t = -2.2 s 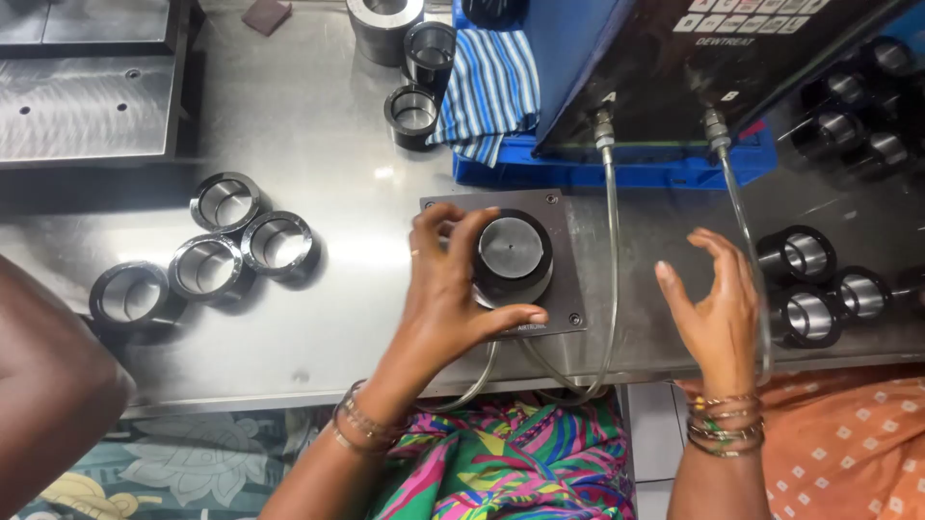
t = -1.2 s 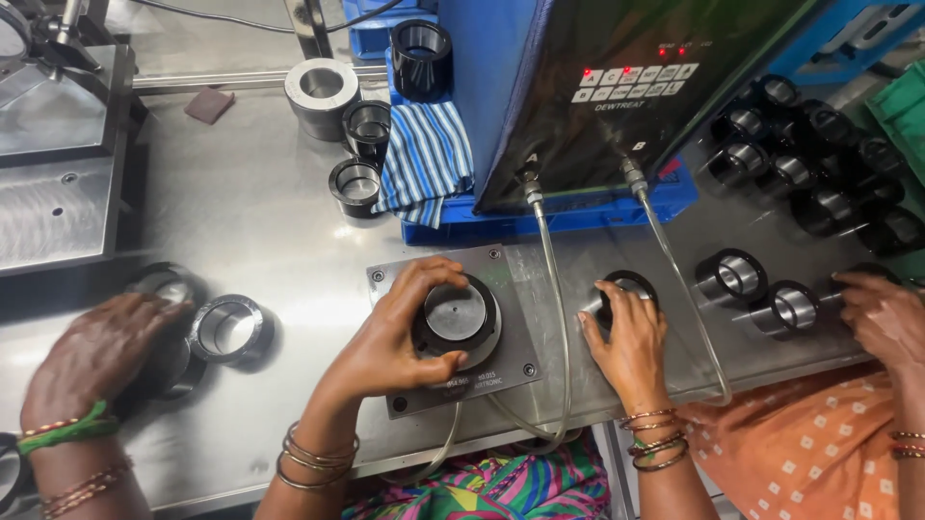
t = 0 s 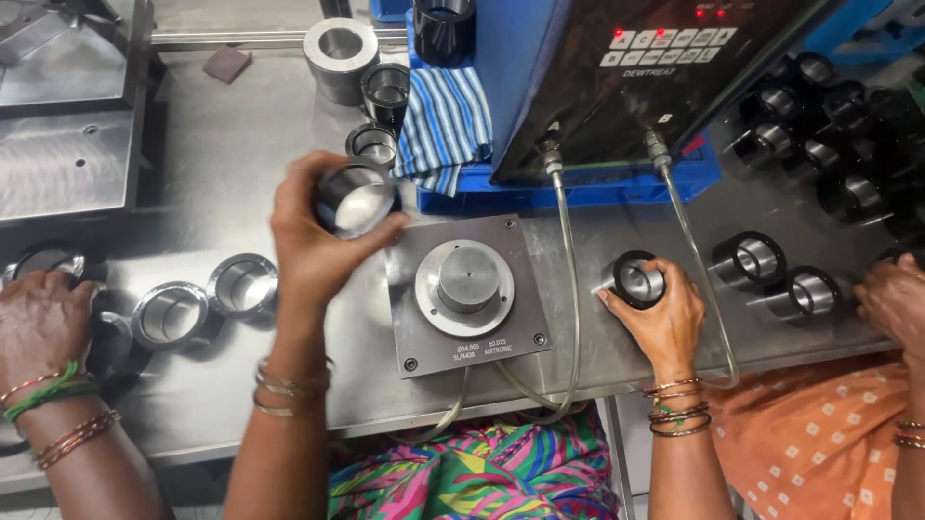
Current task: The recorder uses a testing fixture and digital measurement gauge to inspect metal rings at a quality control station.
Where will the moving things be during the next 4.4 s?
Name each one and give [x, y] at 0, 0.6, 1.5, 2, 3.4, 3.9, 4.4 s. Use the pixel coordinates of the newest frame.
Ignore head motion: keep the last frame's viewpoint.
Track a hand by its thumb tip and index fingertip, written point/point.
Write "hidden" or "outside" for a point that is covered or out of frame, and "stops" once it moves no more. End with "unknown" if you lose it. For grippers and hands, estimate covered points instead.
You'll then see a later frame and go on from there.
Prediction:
black metal ring: [356, 201] [282, 227] [253, 221] [238, 227] stops
black metal ring: [637, 280] [521, 268] [466, 269] [464, 274] [484, 278] [490, 275] [490, 272]
black metal ring: [752, 260] [752, 260] [752, 260] [752, 260] [721, 276] stops
left hand: [407, 219]/[346, 162] [326, 236]/[281, 207] [294, 222]/[248, 208] [296, 210]/[248, 197] [502, 332]/[476, 240] [510, 335]/[477, 237] [497, 323]/[471, 234]
right hand: [605, 292]/[651, 266] [493, 299]/[541, 246] [440, 309]/[478, 250] [477, 309]/[513, 221] [677, 272]/[705, 259] stops

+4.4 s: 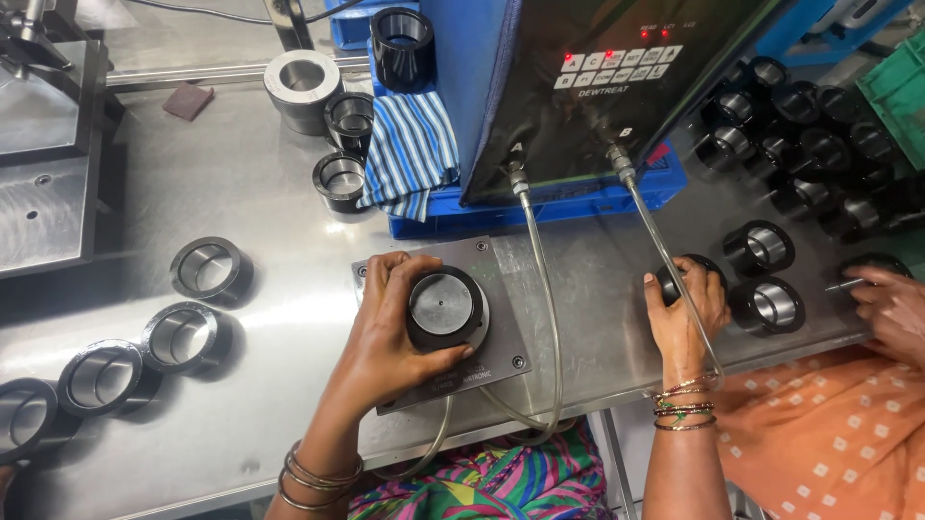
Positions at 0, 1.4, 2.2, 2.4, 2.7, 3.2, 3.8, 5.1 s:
black metal ring: [442, 306] [244, 303] [216, 286] stops
black metal ring: [691, 282] [677, 281] [680, 279] [678, 280] [678, 280] [676, 278] [679, 277] [672, 278]
short dark metal ring: [341, 181] [341, 181] [231, 174] [205, 136] [136, 97] stops
tall black metal ring: [351, 121] [351, 121] [351, 121] [351, 121] [351, 121] [338, 132] [225, 110] [226, 75]
left hand: [465, 350]/[432, 261] [302, 313]/[257, 272] [266, 194]/[262, 187] [234, 165]/[232, 143] [338, 150]/[303, 79] [340, 161]/[364, 115] [234, 137]/[247, 77] [273, 128]/[241, 71]
right hand: [648, 280]/[674, 266] [634, 285]/[690, 264] [643, 287]/[688, 270] [642, 290]/[691, 270] [640, 288]/[692, 270] [638, 285]/[688, 266] [644, 285]/[692, 265] [630, 283]/[688, 261]

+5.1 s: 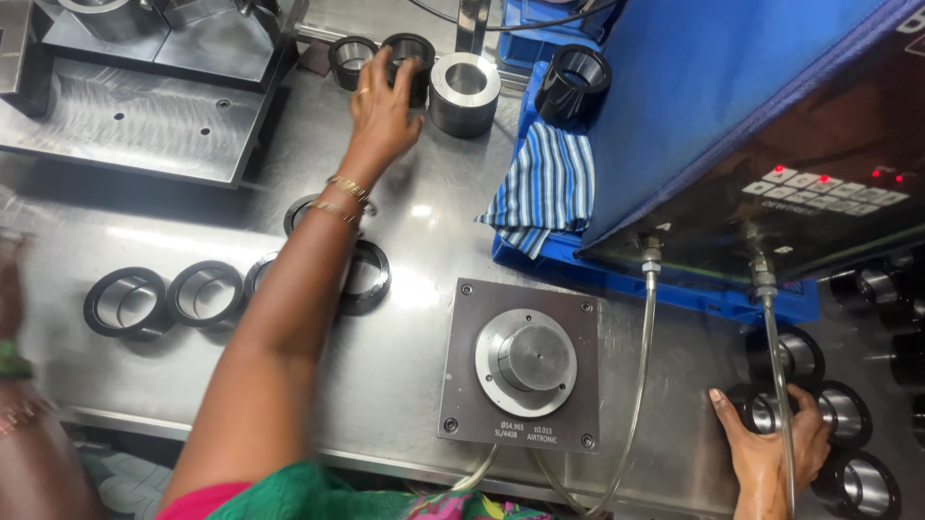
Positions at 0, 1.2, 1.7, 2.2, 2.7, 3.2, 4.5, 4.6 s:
black metal ring: [759, 410] [559, 340] [541, 342] [541, 342] [541, 342] [538, 349] [563, 358] [571, 353]
black metal ring: [785, 354] [785, 354] [785, 354] [785, 354] [785, 354] [806, 356] [729, 413] [731, 414]
left hand: [420, 120]/[416, 60] [356, 390]/[358, 368] [348, 392]/[355, 376] [379, 386]/[369, 347] [368, 395]/[362, 354] [573, 431]/[542, 321] [577, 406]/[586, 320] [584, 401]/[592, 314]
right hand: [712, 398]/[788, 402] [512, 382]/[565, 326] [673, 398]/[696, 382] [653, 432]/[672, 415] [678, 422]/[702, 416] [730, 370]/[791, 358] [718, 432]/[761, 398] [721, 441]/[770, 395]

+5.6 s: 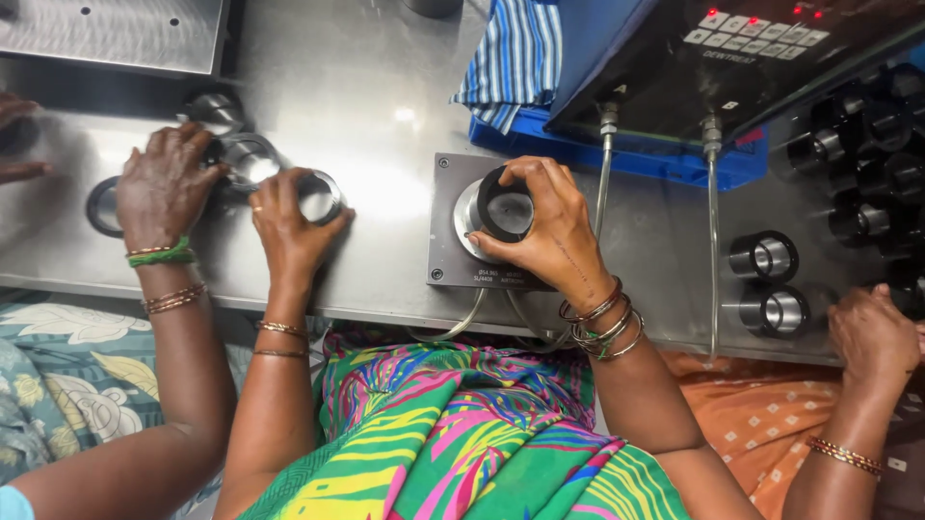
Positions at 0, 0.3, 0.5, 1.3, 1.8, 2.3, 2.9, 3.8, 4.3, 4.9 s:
black metal ring: [314, 198] [271, 185] stops
black metal ring: [506, 207] [504, 210] [504, 208] [541, 218] [551, 216] [569, 213] [340, 167] [325, 122] stops
black metal ring: [763, 257] [763, 257] [763, 257] [722, 230] [685, 255] [686, 256] [654, 253] [516, 214] [525, 219] [530, 223]
black metal ring: [776, 311] [776, 311] [776, 311] [776, 311] [776, 311] [776, 311] [776, 311] [776, 311] [774, 323] [678, 280]
left hand: [350, 217]/[311, 176] [350, 172]/[323, 147] [402, 173]/[380, 147] [519, 260]/[520, 183] [516, 274]/[534, 197] [538, 253]/[541, 183] [370, 194]/[334, 144] [533, 271]/[506, 164] [531, 278]/[532, 187] [529, 271]/[539, 183]
right hand: [476, 234]/[508, 177] [477, 238]/[509, 181] [477, 237]/[503, 176] [665, 248]/[715, 239] [642, 268]/[711, 248] [641, 257]/[708, 239] [618, 267]/[670, 235] [655, 254]/[689, 232] [690, 292]/[740, 285] [629, 288]/[689, 262]

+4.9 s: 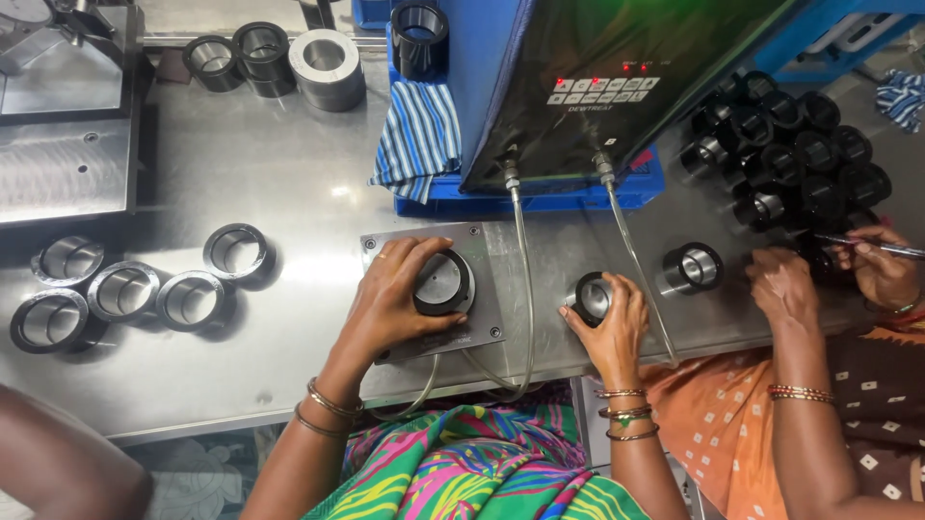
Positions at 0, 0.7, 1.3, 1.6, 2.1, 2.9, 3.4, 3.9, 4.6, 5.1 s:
black metal ring: [439, 282] [317, 248] [253, 279] [233, 281] stops
black metal ring: [596, 296] [597, 296] [446, 274] [420, 275] [444, 277] [449, 281] [433, 282] [310, 294] [270, 244] [270, 244]
black metal ring: [694, 266] [694, 266] [694, 266] [694, 266] [694, 266] [609, 292] [606, 293] [600, 290] [419, 279] [427, 281]
left hand: [457, 321]/[445, 241] [361, 261]/[313, 219] [296, 288]/[248, 253] [320, 270]/[280, 249] [465, 311]/[434, 245] [463, 326]/[447, 255] [462, 300]/[436, 244] [341, 302]/[302, 266] [337, 266]/[320, 249] [456, 310]/[431, 248]
right hand: [562, 310]/[607, 275] [566, 307]/[610, 285] [426, 305]/[455, 249] [403, 308]/[426, 247] [600, 270]/[638, 251] [578, 296]/[615, 270] [570, 304]/[621, 267] [581, 295]/[606, 274] [403, 315]/[411, 247] [541, 295]/[549, 292]

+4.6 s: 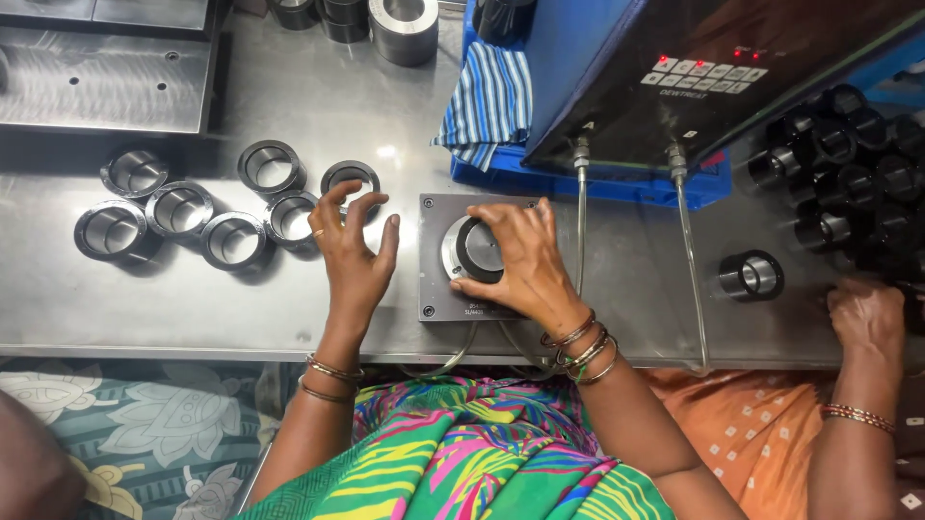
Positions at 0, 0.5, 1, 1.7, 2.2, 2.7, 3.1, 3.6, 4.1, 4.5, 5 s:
black metal ring: [484, 246] [493, 248] [501, 254] [506, 255] [508, 239] [369, 265] [353, 219] [301, 203] stops
black metal ring: [752, 276] [752, 276] [752, 276] [752, 276] [752, 276] [752, 276] [757, 281] [709, 300] [678, 306] [577, 267] [479, 254]
left hand: [399, 221]/[385, 202] [510, 284]/[497, 218] [507, 298]/[500, 227] [508, 301]/[503, 225] [518, 275]/[509, 205] [397, 291]/[372, 243] [387, 233]/[356, 195] [342, 209]/[326, 185] [502, 225]/[504, 214] [446, 206]/[481, 201] [421, 200]/[468, 195]
right hand: [457, 281]/[478, 213] [593, 285]/[601, 284] [582, 304]/[592, 296] [585, 302]/[595, 298] [584, 302]/[594, 297] [594, 298]/[604, 292] [683, 273]/[734, 264] [669, 302]/[715, 287] [648, 304]/[684, 287] [537, 293]/[572, 231] [455, 280]/[474, 217]

